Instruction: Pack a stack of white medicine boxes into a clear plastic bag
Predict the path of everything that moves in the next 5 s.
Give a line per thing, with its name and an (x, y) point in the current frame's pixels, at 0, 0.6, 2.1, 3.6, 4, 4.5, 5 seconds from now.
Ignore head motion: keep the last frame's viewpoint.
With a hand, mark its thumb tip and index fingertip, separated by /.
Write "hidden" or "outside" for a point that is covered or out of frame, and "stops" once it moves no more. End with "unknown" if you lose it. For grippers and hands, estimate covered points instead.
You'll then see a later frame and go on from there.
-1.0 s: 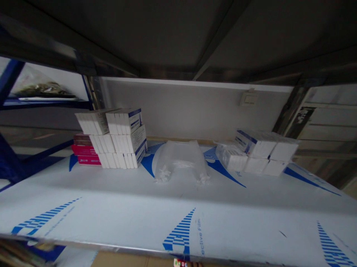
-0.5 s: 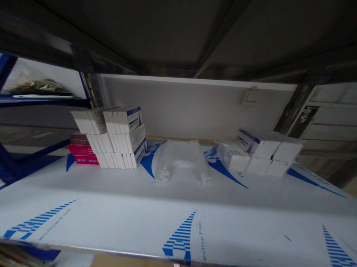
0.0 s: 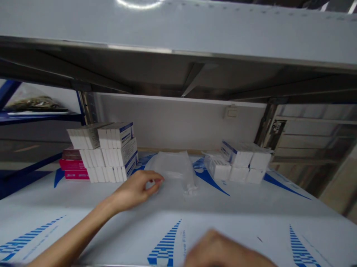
left hand: (159, 186)/(163, 185) (165, 176)/(171, 171) (167, 183)/(168, 176) (203, 190)/(202, 182) (204, 190)/(204, 182) stops

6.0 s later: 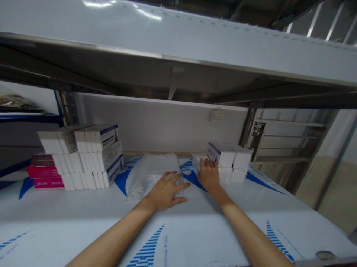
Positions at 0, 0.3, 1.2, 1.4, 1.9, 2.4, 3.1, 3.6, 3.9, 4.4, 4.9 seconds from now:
clear plastic bag: (156, 171) (156, 171) (157, 165) (159, 173) (159, 171) (161, 172) (161, 172) (162, 172) (162, 173) stops
left hand: (186, 201)/(190, 185) (187, 199)/(192, 186) (170, 176)/(171, 173) (142, 164)/(145, 167) (147, 175)/(150, 168) (146, 168)/(151, 170) (140, 169)/(151, 165) (141, 166)/(151, 162) (148, 167)/(150, 167) (143, 173)/(156, 165) (149, 178)/(154, 166)
right hand: (202, 170)/(201, 161) (202, 171)/(201, 163) (192, 164)/(191, 160) (177, 163)/(174, 163) (170, 172)/(165, 167) (177, 166)/(172, 167) (181, 170)/(171, 166) (182, 170)/(169, 165) (179, 168)/(176, 169) (180, 172)/(174, 167) (184, 176)/(171, 166)

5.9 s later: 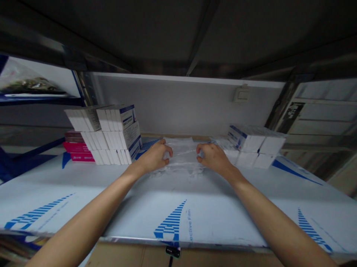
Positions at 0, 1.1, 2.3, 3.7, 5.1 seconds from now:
clear plastic bag: (183, 158) (183, 190) (181, 182) (184, 182) (180, 193)
stack of white and blue medicine boxes: (117, 117) (117, 117) (117, 117) (117, 117) (177, 147)
left hand: (168, 159)/(173, 156) (160, 195)/(174, 175) (167, 168)/(169, 156) (175, 196)/(181, 176) (154, 139)/(153, 133)
right hand: (200, 157)/(197, 152) (202, 190)/(196, 178) (198, 186)/(191, 175) (199, 194)/(191, 174) (191, 142)/(182, 146)

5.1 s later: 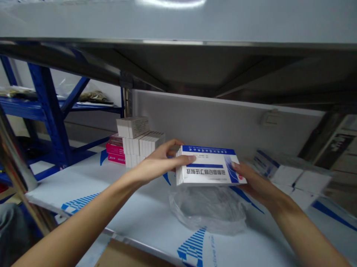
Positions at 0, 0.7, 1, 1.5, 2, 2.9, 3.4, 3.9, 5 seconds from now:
clear plastic bag: (208, 209) (208, 209) (208, 209) (208, 209) (213, 208) (229, 191) (226, 196) (220, 197) (220, 196)
stack of white and blue medicine boxes: (209, 166) (217, 193) (219, 188) (214, 196) (211, 199) (225, 199) (224, 203) (220, 203) (220, 201)
left hand: (196, 157)/(189, 150) (180, 183)/(209, 179) (194, 200)/(207, 163) (201, 209)/(208, 170) (177, 198)/(188, 176) (200, 149)/(194, 157) (233, 183)/(230, 181) (222, 163)/(220, 168) (220, 175)/(217, 174)
right hand: (225, 164)/(212, 165) (236, 204)/(234, 176) (235, 212)/(231, 173) (232, 220)/(222, 184) (241, 197)/(232, 181) (241, 157)/(241, 149) (229, 171)/(228, 163) (227, 171)/(225, 175) (224, 173)/(223, 170)

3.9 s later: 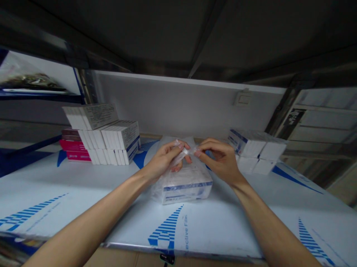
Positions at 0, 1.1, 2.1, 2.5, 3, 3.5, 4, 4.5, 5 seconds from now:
clear plastic bag: (183, 179) (183, 179) (183, 187) (203, 209) (238, 139) (231, 144) (228, 140) stops
stack of white and blue medicine boxes: (186, 185) (186, 184) (184, 188) (203, 213) (237, 141) (231, 145) (228, 141) stops
clear plastic bag: (174, 142) (174, 142) (174, 142) (174, 142) (174, 142) (174, 142) (182, 148) stops
left hand: (189, 144)/(190, 150) (188, 157)/(185, 157) (164, 186)/(154, 190) (180, 173)/(174, 177) (205, 147)/(208, 145) (211, 156)/(211, 153) (171, 157)/(173, 153) (173, 158)/(173, 156) (165, 151)/(173, 150)
right hand: (194, 153)/(194, 156) (191, 154)/(191, 151) (197, 169)/(192, 159) (217, 214)/(199, 167) (235, 133)/(242, 120) (220, 135)/(228, 128) (192, 153)/(194, 150) (199, 157)/(189, 149) (201, 153)/(193, 151)

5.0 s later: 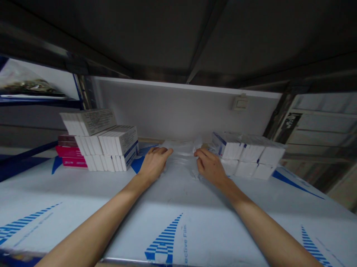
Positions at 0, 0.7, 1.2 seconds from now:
left hand: (163, 156)/(171, 155) (173, 159)/(174, 157) (163, 162)/(175, 160)

